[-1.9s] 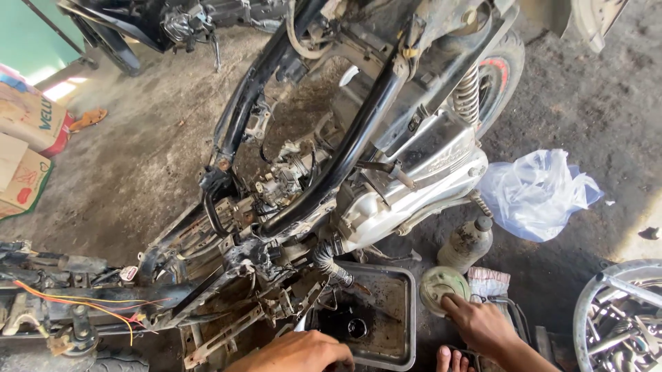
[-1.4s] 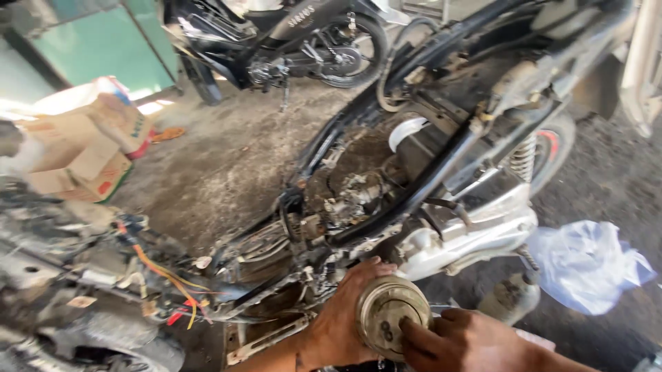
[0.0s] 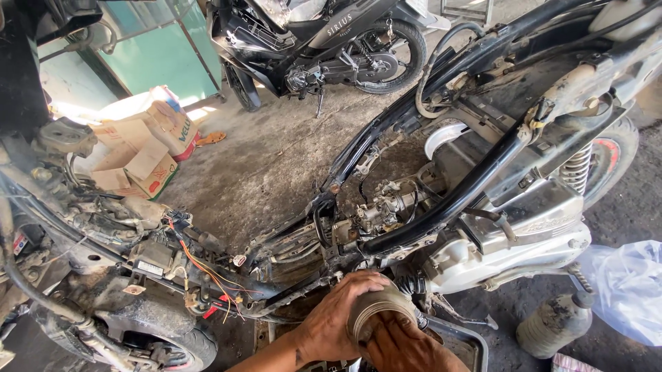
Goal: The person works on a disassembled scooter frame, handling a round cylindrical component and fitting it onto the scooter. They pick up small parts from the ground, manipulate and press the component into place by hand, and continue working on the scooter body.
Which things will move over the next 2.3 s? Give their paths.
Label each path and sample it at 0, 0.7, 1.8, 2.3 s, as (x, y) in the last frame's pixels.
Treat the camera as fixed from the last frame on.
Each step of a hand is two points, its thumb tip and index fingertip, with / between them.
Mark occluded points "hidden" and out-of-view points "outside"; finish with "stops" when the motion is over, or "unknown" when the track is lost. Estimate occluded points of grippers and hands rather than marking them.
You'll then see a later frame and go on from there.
left hand: (385, 353)/(382, 285) (381, 353)/(388, 286) (371, 354)/(382, 280) (373, 350)/(390, 288)
right hand: (375, 350)/(372, 331) (377, 357)/(369, 337) (363, 363)/(358, 334) (372, 369)/(366, 342)

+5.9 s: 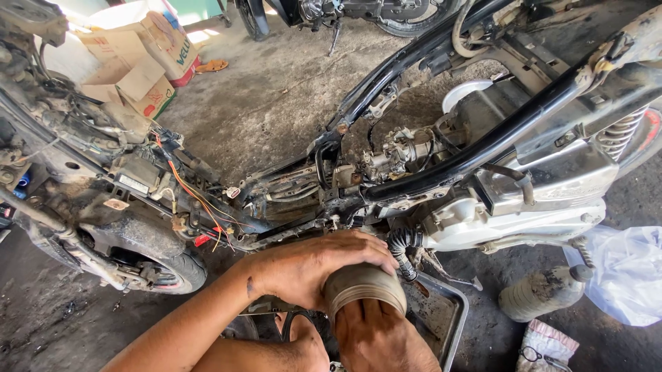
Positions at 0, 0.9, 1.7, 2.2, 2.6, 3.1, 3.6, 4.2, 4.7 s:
round translucent plastic jar: (364, 291) (362, 283) (352, 257) (345, 258) (351, 265) (347, 259) (360, 269) (366, 285) (364, 288)
left hand: (343, 320)/(392, 268) (326, 314)/(382, 273) (333, 223)/(376, 222) (323, 221)/(368, 220) (328, 223)/(372, 222) (330, 218)/(374, 225) (350, 228)/(373, 239) (360, 247)/(383, 260) (357, 252)/(363, 262)

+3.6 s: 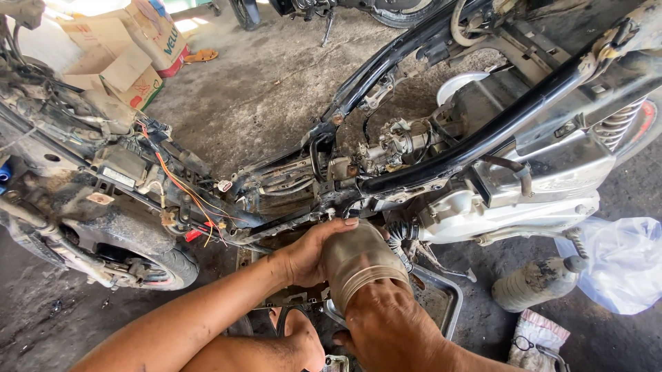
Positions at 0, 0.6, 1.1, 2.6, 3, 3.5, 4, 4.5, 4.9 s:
round translucent plastic jar: (363, 265) (369, 280) (366, 283) (373, 281) (377, 280) (376, 271) (410, 269) (542, 316) (519, 323)
left hand: (353, 222)/(376, 233) (363, 241)/(386, 254) (359, 246)/(364, 256) (366, 241)/(370, 258) (365, 239)/(383, 260) (354, 230)/(387, 255) (383, 227)/(426, 265) (500, 285)/(540, 306) (486, 320)/(494, 315)

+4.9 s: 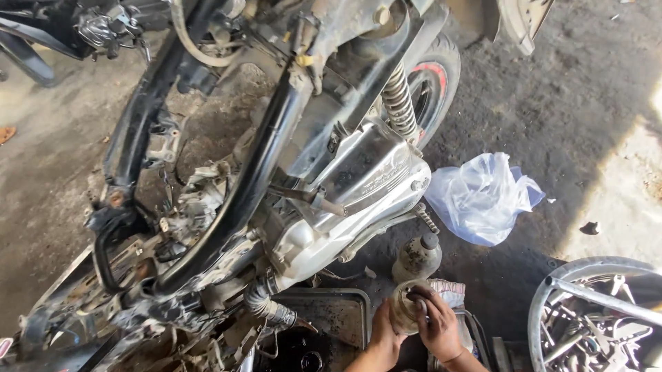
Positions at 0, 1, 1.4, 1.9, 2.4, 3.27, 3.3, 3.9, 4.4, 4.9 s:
small metal engine fitting with holes: hidden (379, 288) (369, 293) (354, 304) (371, 302) (436, 307) (438, 307) hidden hidden hidden
left hand: (389, 311)/(397, 299) (393, 284)/(390, 288) (378, 283)/(383, 287) (355, 291)/(360, 296) (367, 296)/(368, 296) (440, 304)/(439, 302) (443, 305)/(440, 302) (310, 300)/(307, 291) (244, 252)/(239, 249) (225, 253)/(221, 243)
right hand: (417, 308)/(410, 298) (419, 294)/(408, 294) (400, 288)/(400, 287) (388, 311)/(395, 293) (386, 332)/(391, 295) (449, 306)/(441, 305) (452, 309)/(443, 308) (445, 323)/(449, 315) (389, 311)/(387, 296) (277, 225)/(275, 223)

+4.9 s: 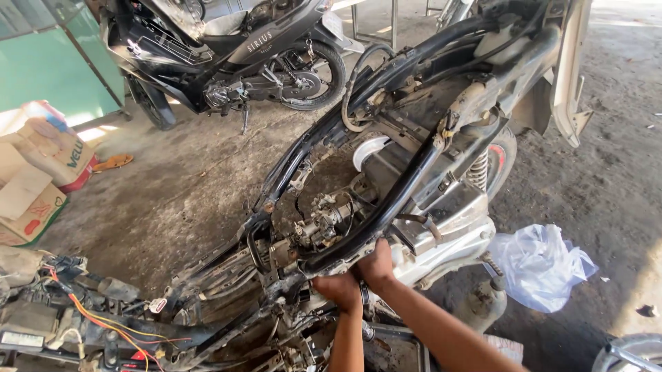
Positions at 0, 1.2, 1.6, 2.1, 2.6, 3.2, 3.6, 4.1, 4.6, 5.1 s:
right hand: (362, 247)/(358, 247) (349, 245)/(349, 243) (350, 247)/(349, 244) (349, 248)/(348, 245) (346, 250)/(346, 246) (353, 244)/(349, 243) stops

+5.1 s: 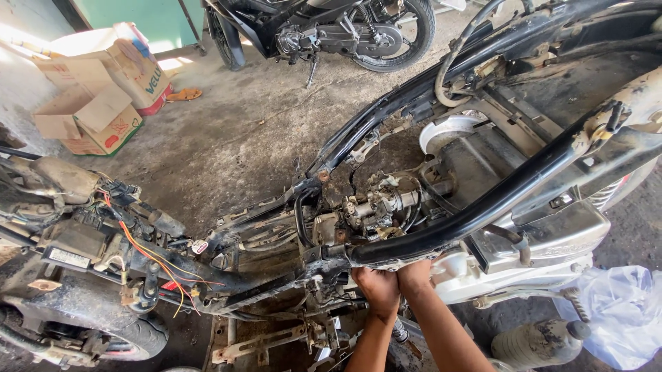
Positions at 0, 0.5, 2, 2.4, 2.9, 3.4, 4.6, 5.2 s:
small metal engine fitting with holes: hidden hidden hidden hidden (436, 274) hidden outside (444, 353)
left hand: (390, 249)/(382, 245) (389, 250)/(382, 245) (385, 250)/(384, 242) (391, 255)/(387, 247) (437, 288)/(430, 277) outside/(569, 366) (513, 359)/outside (422, 304)/(438, 325)
right hand: (403, 239)/(404, 232) (401, 239)/(402, 232) (399, 243)/(403, 241) (406, 249)/(420, 242) (448, 273)/(453, 270) outside outside (607, 365)/(601, 350)

